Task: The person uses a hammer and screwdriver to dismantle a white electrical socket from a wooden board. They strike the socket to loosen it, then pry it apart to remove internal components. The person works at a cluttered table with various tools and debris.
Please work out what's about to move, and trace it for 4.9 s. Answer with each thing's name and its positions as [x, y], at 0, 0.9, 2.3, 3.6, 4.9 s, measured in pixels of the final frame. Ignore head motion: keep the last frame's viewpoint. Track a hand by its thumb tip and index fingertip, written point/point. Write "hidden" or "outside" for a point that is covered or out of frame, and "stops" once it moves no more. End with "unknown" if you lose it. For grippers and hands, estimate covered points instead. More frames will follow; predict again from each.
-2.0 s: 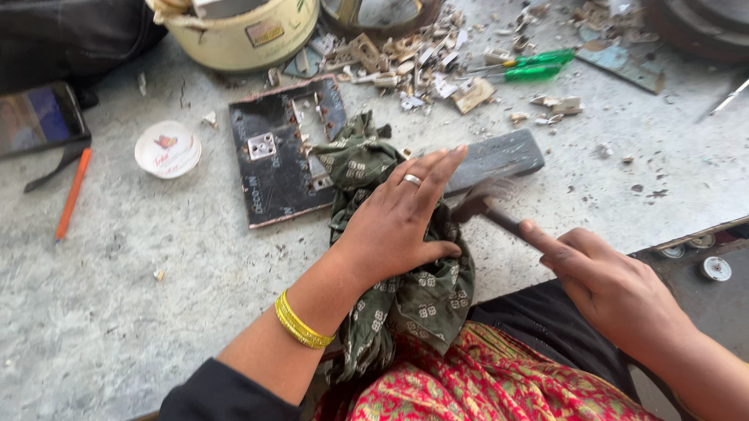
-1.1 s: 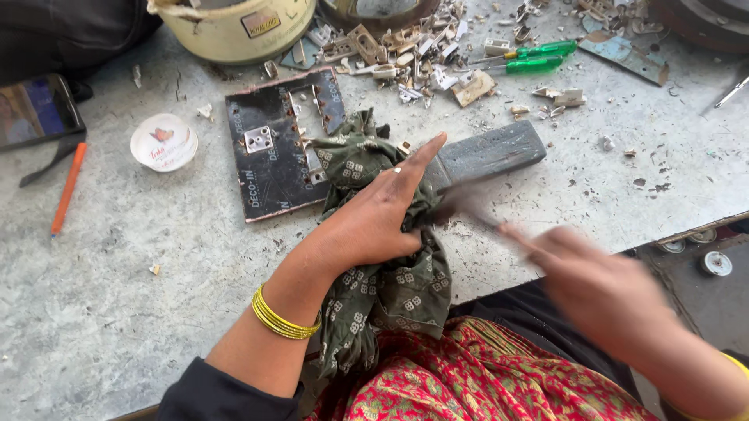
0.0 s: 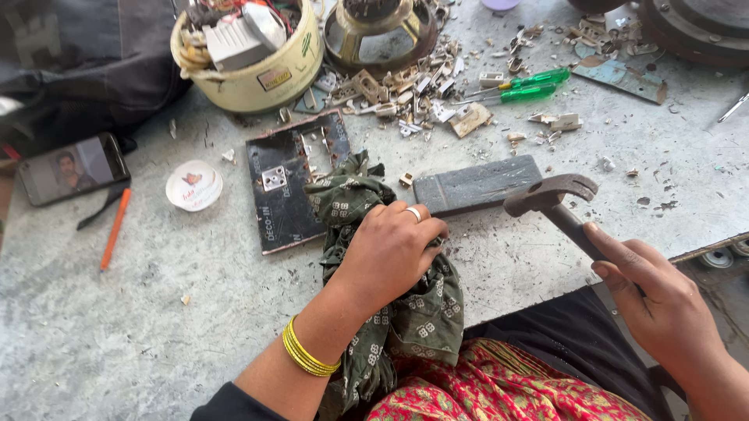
claw hammer: [570, 225] [566, 180] [540, 156] [545, 130] [545, 130]
green patterned cloth: [398, 298] [406, 270] [406, 267] [387, 249] [418, 242]
small white socket piece: hidden [433, 193] [433, 193] [404, 181] [412, 174]
left hand: [436, 249]/[439, 231] [432, 230]/[409, 147] [429, 232]/[404, 142] [401, 191]/[390, 179] [401, 188]/[417, 189]
right hand: [600, 274]/[592, 225] [592, 224]/[578, 173] [546, 198]/[525, 162] [422, 183]/[412, 183] [431, 189]/[415, 172]

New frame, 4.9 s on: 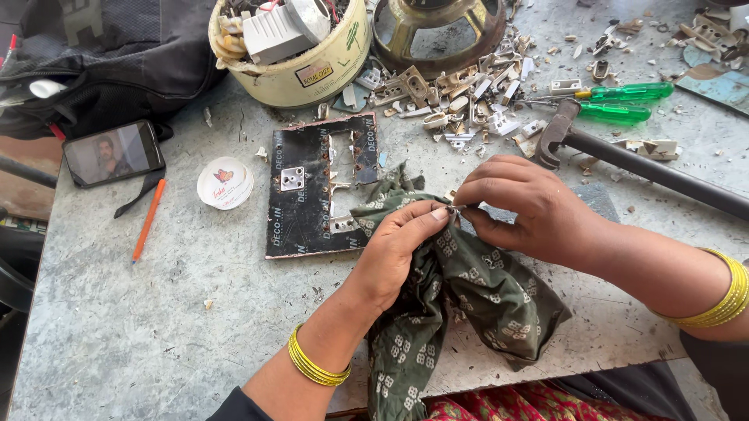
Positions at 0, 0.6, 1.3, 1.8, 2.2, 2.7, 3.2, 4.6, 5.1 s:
small white socket piece: [453, 206] [460, 257] [462, 218] [467, 227] [460, 213] [460, 232] [464, 213] [438, 210] [454, 210]
left hand: [439, 214]/[457, 216] [441, 254]/[469, 260] [458, 228]/[452, 222] [439, 235]/[453, 215] [450, 221]/[444, 209] [443, 231]/[455, 246] [458, 220]/[450, 211] [428, 208]/[433, 225] [445, 218]/[442, 209]
right hand: [474, 219]/[457, 201] [494, 267]/[468, 245] [480, 222]/[471, 204] [484, 228]/[474, 243] [480, 225]/[471, 220] [484, 239]/[468, 220] [485, 221]/[481, 210] [504, 141]/[492, 134] [473, 222]/[463, 203]

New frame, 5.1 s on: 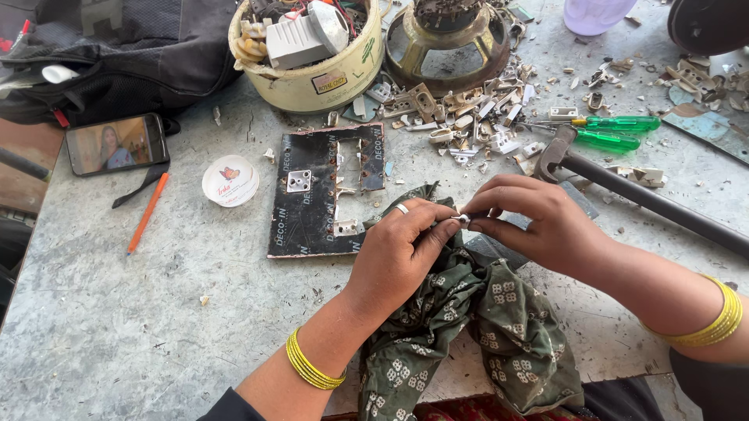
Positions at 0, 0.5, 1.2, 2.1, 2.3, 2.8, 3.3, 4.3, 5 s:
claw hammer: [632, 189] [632, 189] [632, 189] [632, 189] [632, 189] [625, 180] [614, 233] [606, 253] outside
green patterned cloth: [466, 304] [461, 323] [395, 356] [371, 333] stops
wooden board with white socket: [326, 189] [326, 189] [313, 187] [491, 65] [480, 144] [474, 173] [455, 169] [453, 157] [447, 160]
left hand: [456, 225]/[451, 217] [468, 320]/[442, 280] [432, 325]/[389, 308] [374, 222]/[344, 152] [414, 218]/[432, 193] [423, 202]/[430, 192] [418, 190]/[411, 183] [414, 191]/[407, 178] [414, 191]/[408, 175]
right hand: [479, 232]/[470, 213] [513, 144]/[512, 138] [367, 204]/[343, 186] [571, 81]/[559, 86] [568, 139]/[546, 139] [635, 196]/[641, 164] [654, 284]/[663, 216] [645, 311]/[639, 244] [728, 284]/[740, 239]

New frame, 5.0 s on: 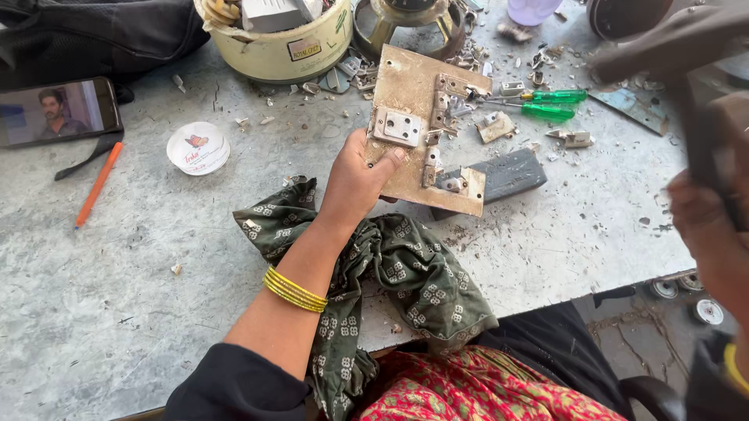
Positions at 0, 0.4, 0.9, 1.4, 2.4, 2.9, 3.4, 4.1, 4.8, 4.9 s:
claw hammer: [696, 129] [686, 147] [724, 150] [642, 152] [497, 207] [508, 201] [503, 204] [550, 173] [605, 126] [636, 93]
wooden board with white socket: [424, 131] [426, 138] [425, 133] [441, 149] [436, 143] [442, 150] [440, 142] [441, 155] stops
left hand: [400, 154]/[391, 143] [401, 157]/[390, 145] [401, 154]/[391, 144] [415, 165]/[405, 151] [408, 161]/[399, 150] [418, 158]/[405, 141] [412, 159]/[399, 146] [414, 168]/[399, 154] stops
right hand: [647, 217]/[653, 182] [596, 221]/[591, 192] [632, 229]/[628, 205] [608, 208]/[624, 156] [537, 258]/[514, 206] [542, 253]/[531, 210] [526, 232]/[511, 185] [569, 223]/[558, 175] [615, 189]/[617, 125] [606, 144]/[623, 87]

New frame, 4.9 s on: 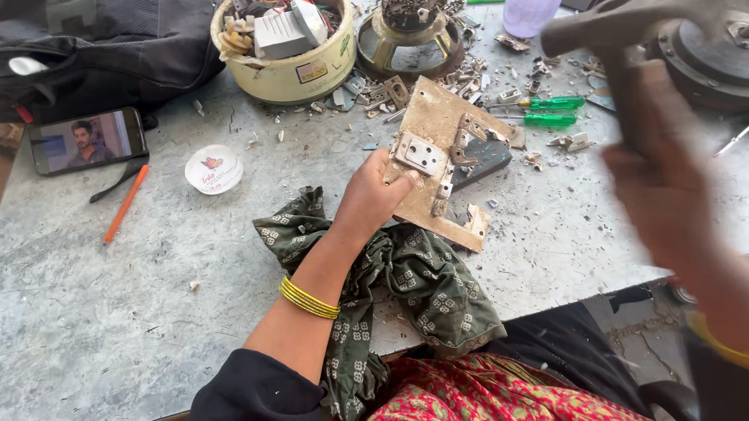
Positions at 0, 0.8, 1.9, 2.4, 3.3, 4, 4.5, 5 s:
claw hammer: [626, 94] [547, 154] [549, 111] [604, 98] [567, 99] [515, 160] [527, 143] [542, 160]
right hand: [596, 144]/[609, 89] [576, 210]/[563, 163] [558, 156]/[544, 108] [559, 156]/[552, 93] [586, 154]/[568, 98] [539, 184]/[531, 159] [548, 176]/[534, 133] [562, 196]/[552, 157]

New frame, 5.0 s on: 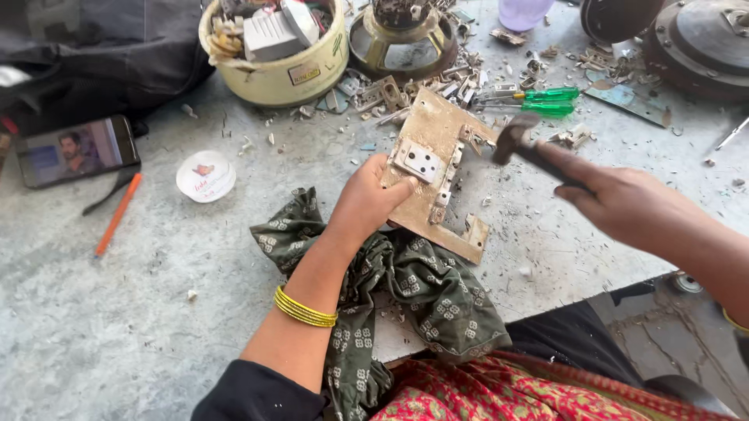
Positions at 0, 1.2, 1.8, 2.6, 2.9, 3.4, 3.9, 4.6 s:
claw hammer: [544, 161] [522, 145] [561, 158] [583, 150] [595, 157] [617, 169] stops
wooden board with white socket: [435, 173] [431, 185] [438, 188] [411, 193] [400, 177] [403, 179] [422, 180] [418, 183]
broken tan board fragment: hidden hidden hidden [452, 138] [452, 138] [456, 125] [464, 125] [437, 98]
left hand: [413, 183]/[405, 170] [412, 187]/[406, 175] [416, 192]/[402, 185] [383, 159]/[387, 159] [356, 140]/[362, 140] [369, 150]/[369, 147] [392, 156]/[391, 146] [383, 161]/[382, 157]
right hand: [564, 197]/[554, 158] [526, 182]/[509, 135] [560, 192]/[562, 141] [571, 167]/[563, 136] [495, 159]/[485, 134] [484, 152]/[479, 132] [476, 163]/[461, 154] [474, 147]/[454, 121]

